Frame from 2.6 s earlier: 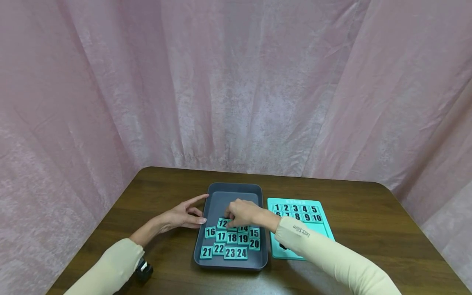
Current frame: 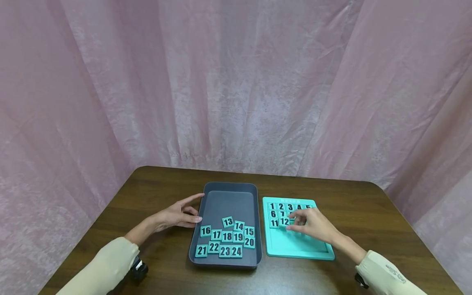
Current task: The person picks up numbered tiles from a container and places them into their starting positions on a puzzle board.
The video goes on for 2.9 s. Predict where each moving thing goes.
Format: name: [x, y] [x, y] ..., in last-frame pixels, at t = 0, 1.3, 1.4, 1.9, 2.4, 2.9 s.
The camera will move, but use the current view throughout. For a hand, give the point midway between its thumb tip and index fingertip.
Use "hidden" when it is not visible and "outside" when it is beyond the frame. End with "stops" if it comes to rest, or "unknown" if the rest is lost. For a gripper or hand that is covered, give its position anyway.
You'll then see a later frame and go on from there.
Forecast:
right hand: [285, 224] [269, 209] [258, 208] [226, 219] [226, 223] [227, 218]

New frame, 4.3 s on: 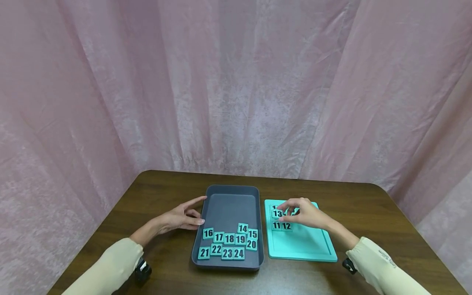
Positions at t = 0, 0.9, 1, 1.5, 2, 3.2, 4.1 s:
turquoise number 13 tile: [277, 214] [297, 224] [297, 224] [296, 227] [296, 227] hidden hidden
right hand: [276, 215] [295, 224] [295, 224] [294, 226] [283, 216] [242, 229] [241, 221]

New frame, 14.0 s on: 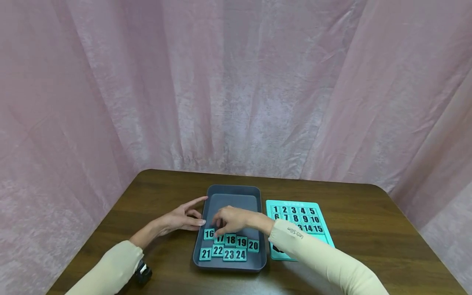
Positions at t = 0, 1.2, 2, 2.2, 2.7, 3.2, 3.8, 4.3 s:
turquoise number 16 tile: [209, 234] [220, 235] [257, 219] [264, 221] [281, 227] [282, 236] stops
right hand: [211, 230] [218, 234] [255, 219] [264, 221] [279, 228] [280, 236] [277, 236] [269, 226]

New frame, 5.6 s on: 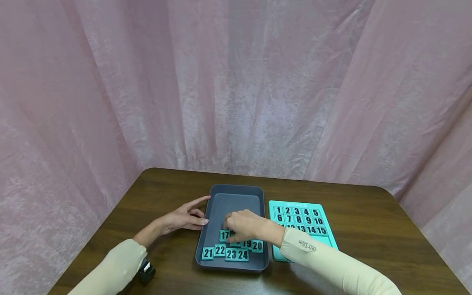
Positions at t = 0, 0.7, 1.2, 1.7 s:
turquoise number 17 tile: [224, 235] [234, 227] [254, 219] [269, 223]
right hand: [224, 237] [233, 226] [253, 218] [268, 223]

